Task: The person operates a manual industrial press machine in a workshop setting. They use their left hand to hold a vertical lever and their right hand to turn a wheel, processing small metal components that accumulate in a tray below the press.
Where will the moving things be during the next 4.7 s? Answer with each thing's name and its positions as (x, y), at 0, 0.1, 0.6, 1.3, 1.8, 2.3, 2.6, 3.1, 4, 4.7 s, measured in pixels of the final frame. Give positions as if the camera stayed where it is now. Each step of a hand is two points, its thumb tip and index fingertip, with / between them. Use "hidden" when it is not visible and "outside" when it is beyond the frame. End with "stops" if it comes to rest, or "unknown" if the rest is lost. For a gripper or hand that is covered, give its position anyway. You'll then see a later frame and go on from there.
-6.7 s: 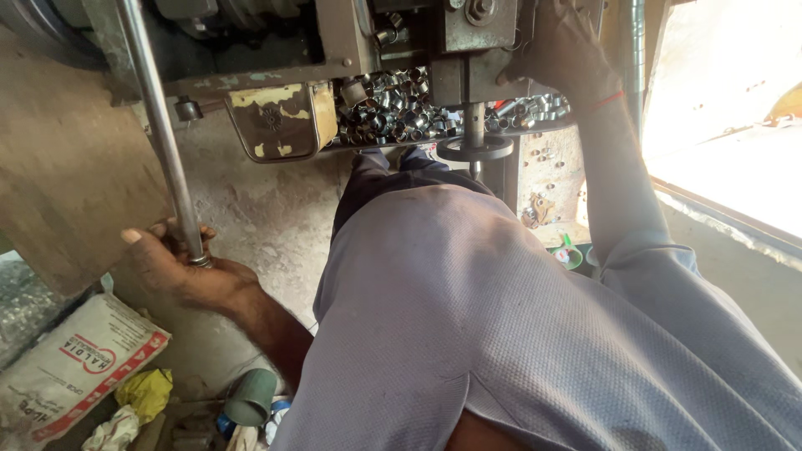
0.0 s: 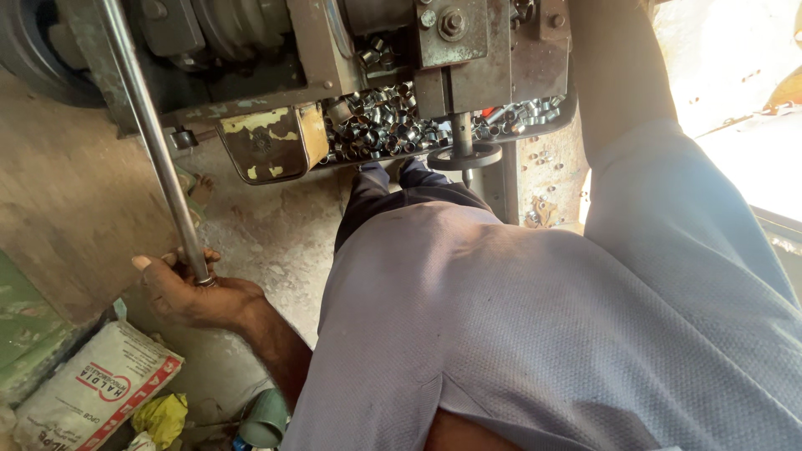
long steel lever: (157, 140) (155, 144) (157, 159) (173, 200) (165, 187) (145, 165) (143, 152) (158, 123) (54, 159) (63, 156)
round metal handwheel: (465, 157) (465, 157) (465, 157) (465, 157) (465, 157) (465, 157) (465, 157) (465, 157) (436, 166) (442, 165)
left hand: (137, 265)/(177, 258) (135, 267)/(178, 260) (140, 275)/(171, 267) (156, 276)/(181, 268) (190, 261)/(172, 244) (206, 260)/(186, 231) (207, 253)/(184, 221) (190, 244)/(175, 216) outside/(1, 301) outside/(6, 304)
right hand: (490, 25)/(490, 0) (489, 34)/(488, 10) (473, 138)/(466, 117) (367, 168)/(356, 154) (332, 168)/(323, 163) (333, 167)/(324, 159) (330, 166)/(327, 159) (461, 228)/(462, 221) (417, 172)/(422, 161) (421, 179)/(426, 173)

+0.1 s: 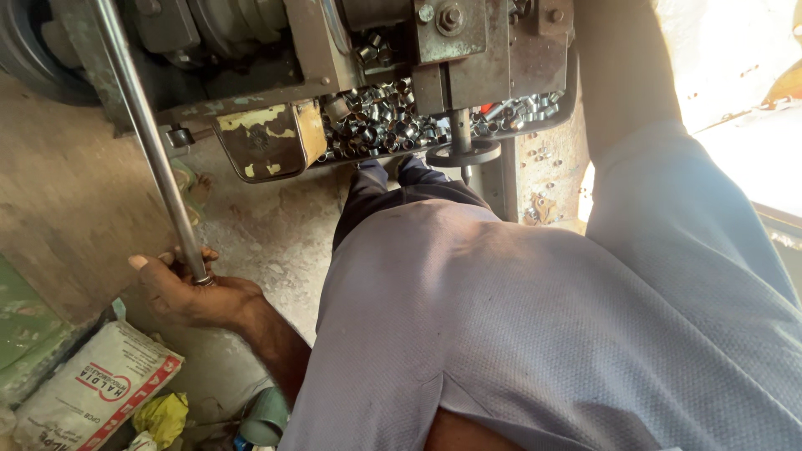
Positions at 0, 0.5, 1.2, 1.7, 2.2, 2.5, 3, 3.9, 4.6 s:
long steel lever: (154, 140) (156, 156) (172, 197) (164, 184) (145, 162) (142, 148) (157, 119) (53, 156) (62, 154)
round metal handwheel: (462, 153) (462, 153) (462, 153) (462, 153) (462, 153) (462, 153) (462, 153) (436, 163) (442, 162)
left hand: (135, 264)/(178, 257) (140, 272)/(171, 264) (156, 273)/(181, 266) (190, 259)/(172, 242) (206, 257)/(185, 228) (207, 250)/(184, 219) (190, 242)/(175, 213) outside/(1, 298) outside/(6, 302)
right hand: (490, 30)/(489, 5) (474, 135)/(467, 113) (367, 166)/(356, 151) (332, 165)/(323, 160) (333, 165)/(324, 156) (330, 164)/(326, 157) (462, 225)/(463, 219) (417, 169)/(422, 158) (421, 176)/(426, 170)

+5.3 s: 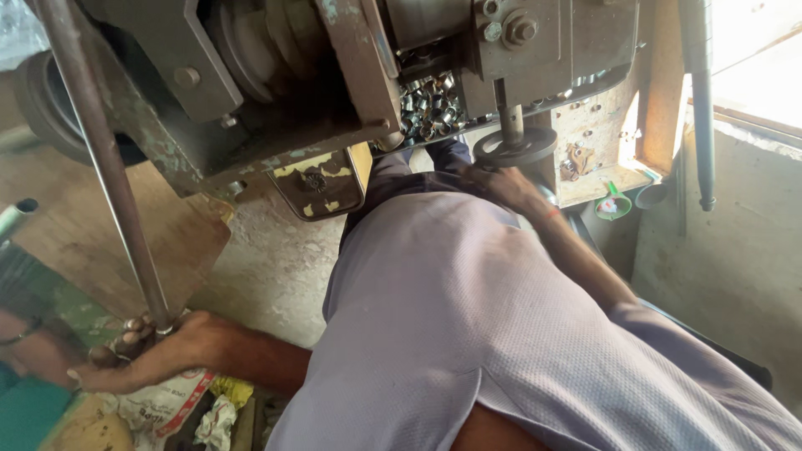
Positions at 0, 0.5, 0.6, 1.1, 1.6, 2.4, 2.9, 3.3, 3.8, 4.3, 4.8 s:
long steel lever: (107, 163) (108, 168) (109, 169) (106, 169) (102, 172) (103, 178) (106, 182) (109, 180) (126, 182) (109, 181) (104, 180)
left hand: (76, 375)/(100, 347) (69, 373)/(97, 346) (70, 371)/(94, 344) (72, 367)/(95, 344) (72, 371)/(97, 345) (70, 370)/(97, 345) (71, 367)/(97, 341) (75, 362)/(99, 338) (99, 362)/(123, 339) (73, 369)/(98, 347) (71, 368)/(93, 345)
right hand: (471, 172)/(471, 180) (478, 181)/(473, 173) (482, 181)/(475, 179) (536, 145)/(504, 163) (574, 145)/(526, 152) (590, 140)/(549, 168) (483, 173)/(484, 176) (487, 171)/(485, 183) (492, 151)/(496, 150) (519, 158)/(520, 145) (560, 139)/(523, 156)

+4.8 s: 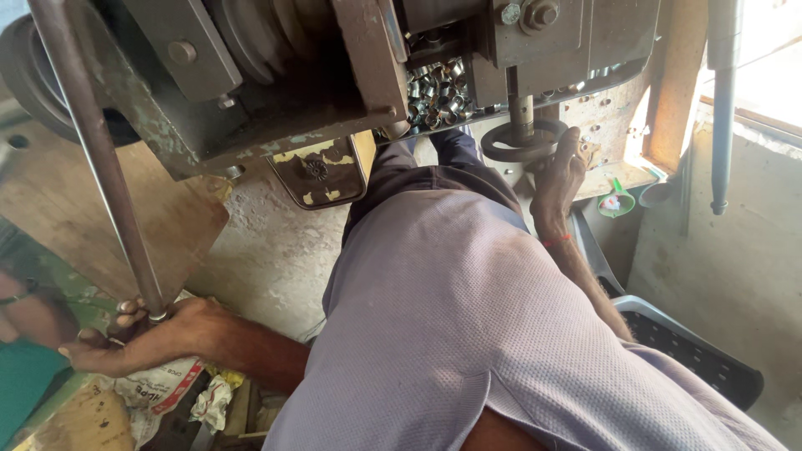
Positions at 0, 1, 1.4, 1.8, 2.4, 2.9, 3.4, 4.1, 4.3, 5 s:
long steel lever: (102, 158) (103, 160) (111, 157) (126, 157) (109, 157) (106, 159) (109, 162) (107, 164) (118, 163) (110, 158)
left hand: (68, 352)/(91, 328) (72, 350)/(88, 326) (78, 348)/(97, 324) (100, 348)/(123, 325) (74, 347)/(83, 324) (69, 351)/(92, 327) (74, 350)/(87, 324) (75, 349)/(95, 327) (90, 353)/(91, 329) (67, 353)/(72, 322)
right hand: (578, 132)/(538, 149) (516, 140)/(512, 143) (503, 151)/(503, 152) (493, 149)/(492, 141) (537, 150)/(539, 139) (577, 129)/(540, 141) (603, 127)/(568, 164) (540, 159)/(528, 158) (504, 156)/(504, 150) (527, 141)/(522, 136)

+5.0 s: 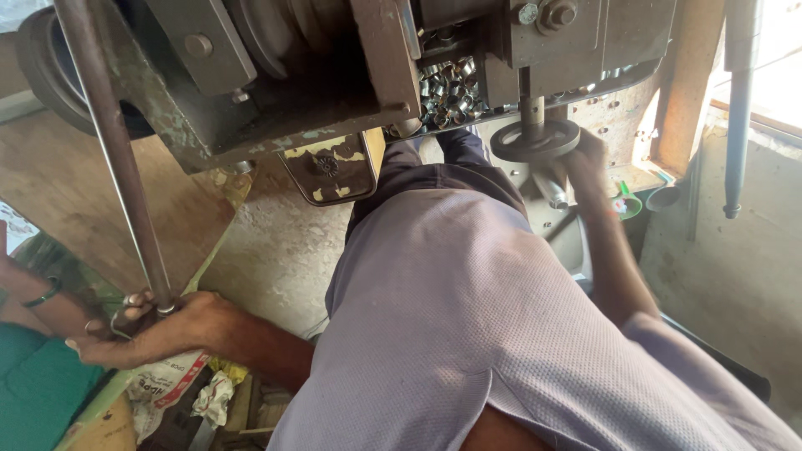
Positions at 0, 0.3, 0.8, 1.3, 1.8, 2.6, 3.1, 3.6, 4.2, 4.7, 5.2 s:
long steel lever: (120, 155) (119, 156) (116, 157) (125, 162) (127, 161) (119, 159) (119, 161) (118, 163) (140, 167) (118, 163) (115, 161)
left hand: (74, 347)/(79, 317) (76, 344)/(77, 316) (85, 345)/(94, 320) (82, 340)/(100, 317) (90, 341)/(99, 319) (77, 344)/(86, 318) (87, 343)/(92, 316) (82, 344)/(97, 318) (103, 345)/(109, 319) (81, 341)/(87, 314) (80, 341)/(85, 312)
right hand: (532, 145)/(528, 139) (537, 151)/(523, 160) (604, 134)/(564, 169) (494, 160)/(502, 161) (509, 162)/(507, 153) (504, 160)/(503, 156) (606, 129)/(567, 169) (498, 161)/(500, 167) (534, 151)/(523, 142) (521, 146)/(522, 135) (598, 131)/(552, 155)

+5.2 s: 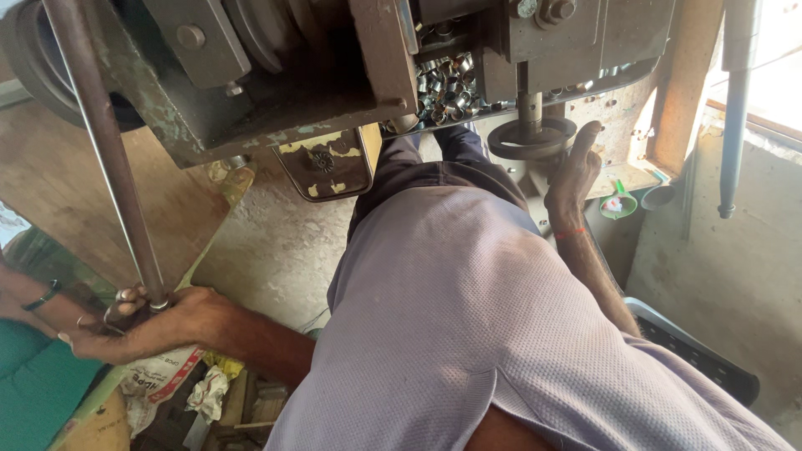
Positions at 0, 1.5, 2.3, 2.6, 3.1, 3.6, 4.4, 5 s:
right hand: (598, 126)/(551, 150) (503, 168)/(512, 149) (601, 126)/(557, 160) (595, 127)/(555, 159) (556, 156)/(544, 163) (505, 163)/(502, 148) (592, 126)/(546, 153) (538, 142)/(521, 163)

